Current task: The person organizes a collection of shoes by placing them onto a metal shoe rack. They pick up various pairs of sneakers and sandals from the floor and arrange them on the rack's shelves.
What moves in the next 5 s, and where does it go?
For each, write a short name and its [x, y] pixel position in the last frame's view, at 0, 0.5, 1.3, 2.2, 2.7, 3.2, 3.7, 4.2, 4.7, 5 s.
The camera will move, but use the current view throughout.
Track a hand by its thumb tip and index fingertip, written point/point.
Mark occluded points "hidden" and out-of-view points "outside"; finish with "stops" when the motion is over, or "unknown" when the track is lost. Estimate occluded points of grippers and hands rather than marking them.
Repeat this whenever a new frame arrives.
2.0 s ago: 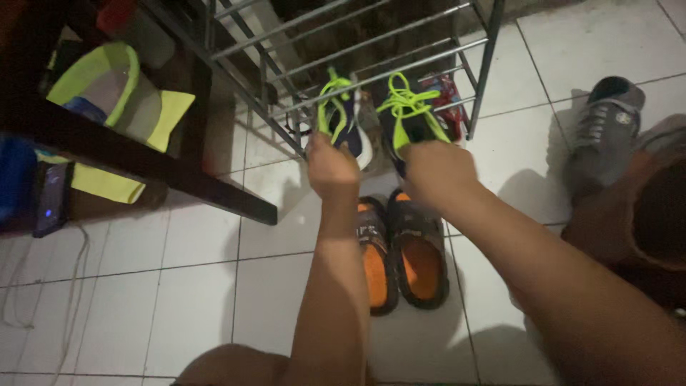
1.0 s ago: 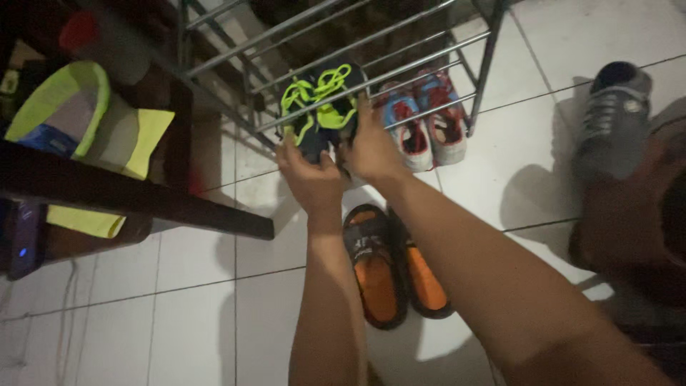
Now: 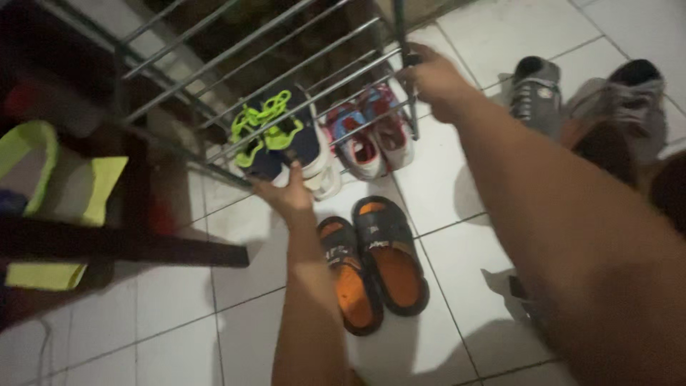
navy sneaker with neon laces: [253, 148] [267, 157] stops
cream sneaker: hidden outside outside outside outside outside [312, 156] [201, 121] [208, 119] [211, 118]
cream sneaker: hidden outside outside outside outside outside [384, 93] [255, 80] [251, 90] [242, 91]
left hand: [294, 163]/[249, 165] [516, 175]/[494, 147] outside [641, 325]/[640, 294] [685, 359]/[663, 331] outside/[569, 146] [390, 198]/[325, 175] [281, 157]/[214, 142] [260, 140]/[203, 141] [258, 142]/[203, 145]
right hand: [398, 75]/[423, 36] [501, 125]/[486, 92] outside [646, 219]/[631, 214] [594, 280]/[588, 230] [600, 231]/[628, 159] [366, 228]/[359, 195] [269, 164]/[242, 138] [255, 137]/[283, 76] [255, 134]/[273, 77]

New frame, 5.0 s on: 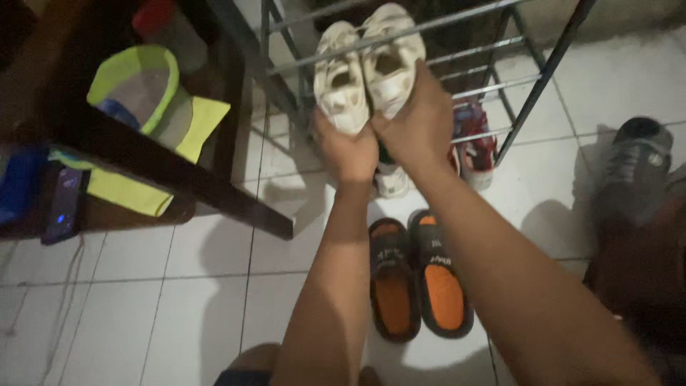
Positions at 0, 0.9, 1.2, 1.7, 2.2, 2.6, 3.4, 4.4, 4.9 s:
cream sneaker: [342, 80] [325, 75] [326, 78] [334, 88] stops
cream sneaker: [391, 61] [380, 58] [377, 60] [382, 70] stops
white sneaker with lilac sole: outside outside outside outside outside outside outside [678, 112] [554, 98]
white sneaker with lilac sole: outside outside outside outside outside outside outside outside [645, 107]
left hand: [369, 116]/[316, 104] [350, 117]/[299, 101] [356, 120]/[309, 103] [612, 157]/[630, 101] outside outside outside [600, 216]/[600, 167] [526, 182]/[523, 145]
right hand: [378, 107]/[418, 56] [363, 109]/[404, 67] [367, 112]/[404, 67] [627, 158]/outside outside outside outside [614, 225]/[630, 207] [540, 200]/[540, 168]

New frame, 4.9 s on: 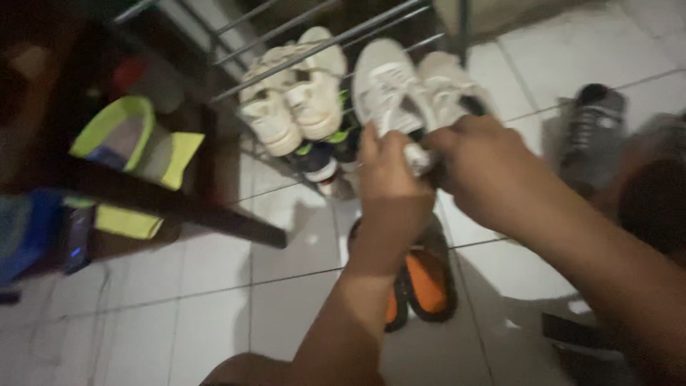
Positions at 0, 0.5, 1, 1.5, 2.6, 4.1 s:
white sneaker with lilac sole: [390, 96] [357, 70] [353, 59] [357, 58] [373, 44] [392, 64]
white sneaker with lilac sole: [456, 94] [399, 65] [399, 40] [404, 30] [421, 21] [444, 45]
left hand: [423, 167]/[408, 136] [405, 139]/[387, 108] [375, 98]/[371, 75] [381, 96]/[358, 65] [401, 80]/[375, 67] [457, 192]/[425, 170]
right hand: [435, 180]/[432, 153] [424, 135]/[417, 110] [408, 79]/[403, 69] [402, 59]/[406, 26] [414, 68]/[437, 40] [553, 200]/[541, 179]

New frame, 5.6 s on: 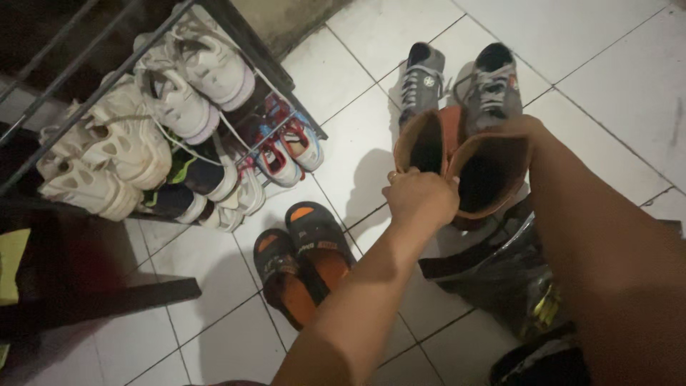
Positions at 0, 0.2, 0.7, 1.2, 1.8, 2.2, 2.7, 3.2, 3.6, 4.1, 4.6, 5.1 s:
gray lace-up sneaker: [494, 88] [494, 88] [538, 25] [460, 35] [461, 54] [474, 62] [470, 58] [402, 68] [362, 177] [336, 118] [315, 68] [281, 72]
gray lace-up sneaker: [422, 83] [422, 83] [422, 83] [423, 81] [423, 78] [423, 77] [387, 114] [324, 122] [313, 117] [328, 65] [363, 40] [337, 37]
left hand: [455, 180]/[427, 190] [455, 177]/[432, 190] [464, 142]/[433, 118] [406, 137]/[378, 122] [384, 58]/[381, 54] [451, 134]/[453, 140] [365, 119]/[360, 120] [284, 125]/[286, 126] [232, 112]/[248, 107] [197, 130]/[234, 107] [306, 120]/[265, 85] [316, 190]/[284, 104]
right hand: [485, 135]/[504, 149] [490, 124]/[498, 139] [583, 2]/outside outside [467, 52]/[446, 52] [490, 81]/[457, 80] [482, 78]/[453, 78] [440, 113]/[424, 82] [399, 149]/[374, 136] [381, 102]/[368, 91] [336, 135]/[342, 89] [293, 120]/[322, 40]

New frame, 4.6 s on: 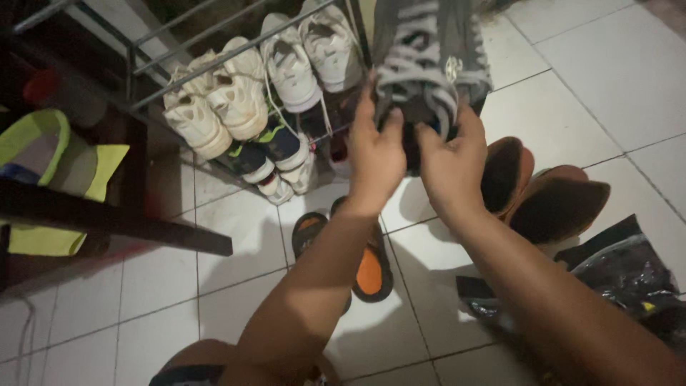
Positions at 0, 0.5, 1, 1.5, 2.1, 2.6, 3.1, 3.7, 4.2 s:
gray lace-up sneaker: [413, 70] [393, 63] [389, 48] [406, 122] [386, 192] [395, 189] [375, 71] [208, 93] [150, 71]
gray lace-up sneaker: [469, 54] [456, 44] [441, 105] [446, 133] [434, 197] [437, 202] [490, 46] [257, 50] [190, 37]
left hand: [398, 109]/[371, 71] [396, 167]/[400, 84] [406, 162]/[384, 137] [418, 197]/[413, 161] [388, 205]/[391, 194] [399, 201]/[400, 185] [400, 153]/[383, 110] [259, 174]/[238, 124] [206, 151]/[187, 118]
right hand: [423, 127]/[438, 90] [399, 102]/[444, 43] [441, 107]/[455, 61] [435, 169]/[445, 138] [409, 186]/[411, 180] [419, 164]/[424, 155] [420, 75]/[424, 55] [253, 104]/[235, 92] [191, 90]/[178, 78]

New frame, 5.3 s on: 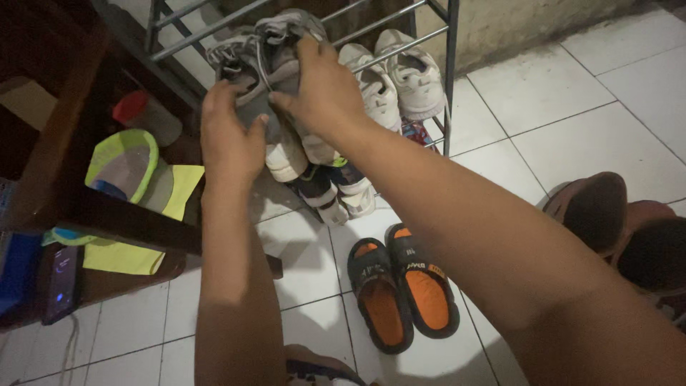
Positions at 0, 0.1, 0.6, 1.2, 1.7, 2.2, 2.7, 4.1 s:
gray lace-up sneaker: [242, 84] [240, 81] [238, 67] [262, 100] stops
gray lace-up sneaker: [292, 59] [289, 56] [294, 46] [326, 77] stops
brown rubber boot: [587, 214] [587, 214] [587, 214] [587, 214] [604, 211] [586, 221] [565, 213] [561, 216]
brown rubber boot: [652, 249] [652, 249] [652, 249] [652, 249] [652, 249] [652, 257] [625, 254] [617, 251]
left hand: [262, 119]/[239, 90] [260, 118]/[236, 88] [302, 110]/[288, 56] [549, 205]/[529, 146] [617, 245]/[592, 195] [615, 252]/[603, 249] [593, 231]/[585, 228] [438, 277]/[405, 242]
right hand: [277, 101]/[302, 52] [277, 100]/[300, 47] [299, 111]/[313, 29] [536, 173]/[563, 108] [627, 191]/[668, 140] [638, 236]/[620, 222] [600, 221]/[605, 192] [581, 220]/[569, 201]

